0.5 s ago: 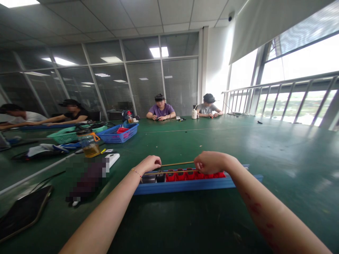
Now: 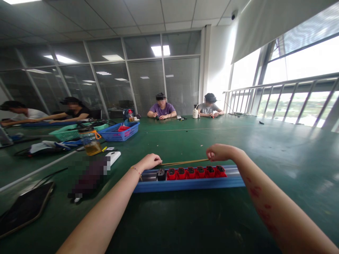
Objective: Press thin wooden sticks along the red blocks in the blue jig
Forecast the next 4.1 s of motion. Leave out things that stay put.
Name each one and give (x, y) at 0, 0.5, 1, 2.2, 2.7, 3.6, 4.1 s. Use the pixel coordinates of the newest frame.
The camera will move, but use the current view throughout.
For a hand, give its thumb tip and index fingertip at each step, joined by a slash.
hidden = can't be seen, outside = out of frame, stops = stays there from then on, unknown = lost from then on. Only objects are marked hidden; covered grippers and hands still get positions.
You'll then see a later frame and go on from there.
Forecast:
thin wooden stick: (183, 163) (182, 163) (182, 164) (190, 160) (189, 167) (189, 168) (186, 168)
thin wooden stick: (183, 164) (182, 163) (182, 165) (190, 160) (190, 168) (189, 169) (186, 170)
thin wooden stick: (181, 163) (182, 164) (182, 166) (190, 161) (189, 169) (189, 170) (186, 170)
left hand: (163, 162)/(161, 165) (160, 168)/(161, 165) (154, 166)/(160, 165) (166, 163)/(166, 163) (165, 164)/(166, 164) (166, 165)/(167, 168) (159, 166)/(156, 171)
right hand: (215, 159)/(212, 161) (194, 164)/(191, 163) (204, 165)/(198, 162) (219, 153)/(220, 162) (217, 163)/(218, 166) (216, 164)/(220, 168) (216, 164)/(222, 170)

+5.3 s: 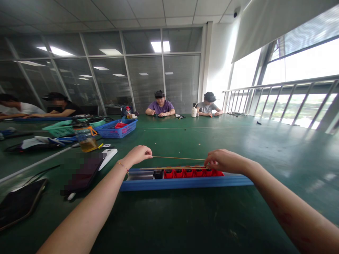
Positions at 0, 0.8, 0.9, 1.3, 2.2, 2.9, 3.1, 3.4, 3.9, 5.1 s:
thin wooden stick: (183, 167) (188, 158) (183, 162) (180, 163) (178, 162) (180, 162) (179, 163) (180, 162) (180, 162) (184, 156)
thin wooden stick: (181, 168) (181, 168) (181, 168) (181, 168) (179, 169) (172, 158) (173, 162) (179, 162) (180, 163) (184, 157)
left hand: (153, 157)/(152, 158) (155, 163)/(154, 164) (155, 163)/(154, 164) (156, 161)/(154, 163) (155, 163)/(153, 163) (154, 162)/(153, 163) (156, 159)/(153, 162) (156, 165)/(153, 163) (150, 163)/(154, 164) (159, 156)/(161, 157)
right hand: (210, 165)/(205, 168) (219, 152)/(218, 156) (214, 154)/(213, 158) (202, 161)/(199, 161) (201, 168)/(197, 167) (193, 154)/(193, 156) (190, 161)/(188, 161) (186, 162)/(183, 161) (203, 163)/(196, 161) (210, 156)/(206, 154)

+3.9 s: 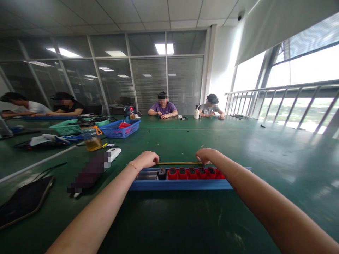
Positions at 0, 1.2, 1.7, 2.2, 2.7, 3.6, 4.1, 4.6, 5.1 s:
thin wooden stick: (184, 163) (189, 157) (190, 166) (191, 167) (192, 167) (183, 160) stops
thin wooden stick: (184, 164) (189, 158) (190, 166) (191, 168) (192, 168) (183, 168) (180, 166) (182, 161) (185, 161)
thin wooden stick: (184, 164) (189, 158) (190, 167) (190, 169) (191, 168) (187, 169) stops
left hand: (155, 164)/(158, 164) (165, 156)/(166, 158) (165, 162)/(166, 161) (166, 164)/(167, 166) (172, 165)/(170, 170) (159, 157)/(158, 159) (161, 161)/(162, 162) stops
right hand: (207, 165)/(200, 162) (216, 158)/(211, 156) (216, 161)/(217, 165) (214, 162)/(216, 168) (215, 161)/(217, 168) (211, 166)/(206, 168) (210, 162)/(206, 164) (209, 157)/(207, 159) (199, 159)/(195, 159)

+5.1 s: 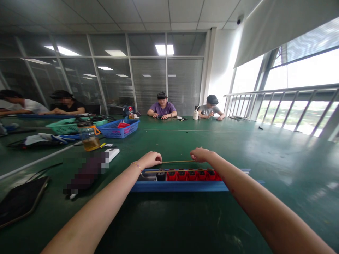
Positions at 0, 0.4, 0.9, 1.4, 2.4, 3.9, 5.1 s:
thin wooden stick: (184, 162) (183, 161) (183, 161) (184, 162) (181, 161) (186, 154) (192, 168)
thin wooden stick: (184, 162) (183, 162) (183, 162) (184, 162) (181, 162) (186, 155) (192, 168)
thin wooden stick: (186, 170) (186, 170) (185, 170) (178, 167) (180, 163) (186, 156) (192, 170)
right hand: (198, 160)/(194, 161) (195, 159)/(191, 158) (203, 173)/(198, 171) (198, 162)/(196, 165) (184, 162)/(181, 161) (206, 155)/(197, 151) (228, 171)/(217, 166)

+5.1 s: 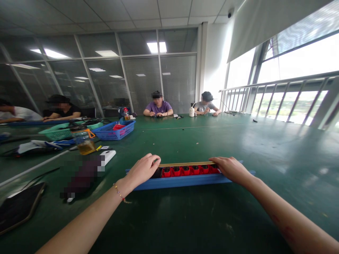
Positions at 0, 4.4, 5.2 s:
thin wooden stick: (185, 163) (172, 156) (175, 154)
thin wooden stick: (185, 164) (177, 163) (177, 163)
thin wooden stick: (185, 165) (176, 163) (176, 163)
left hand: (160, 160)/(162, 160) (108, 229)/(103, 244) (145, 154)/(144, 159)
right hand: (219, 164)/(210, 160) (216, 191)/(213, 189) (187, 160)/(183, 152)

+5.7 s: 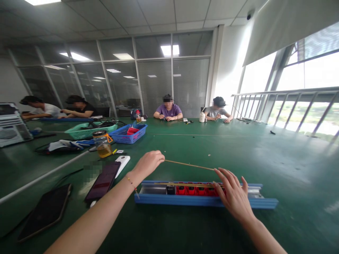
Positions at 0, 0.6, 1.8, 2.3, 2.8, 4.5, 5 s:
thin wooden stick: (190, 165) (189, 173) (192, 173) (192, 173) (193, 175) stops
thin wooden stick: (194, 185) (194, 185) (199, 166) (194, 172) (192, 177) (196, 176) (196, 176)
thin wooden stick: (194, 186) (194, 186) (194, 186) (194, 186) (191, 184) (196, 177) (195, 176)
left hand: (163, 159)/(163, 162) (164, 171)/(166, 173) (173, 167)/(172, 170) (170, 171)/(171, 174) (167, 175)/(166, 175) stops
right hand: (217, 184)/(215, 169) (212, 179)/(206, 181) (210, 165)/(208, 167) (207, 169)/(205, 170) (213, 187)/(209, 185) unknown

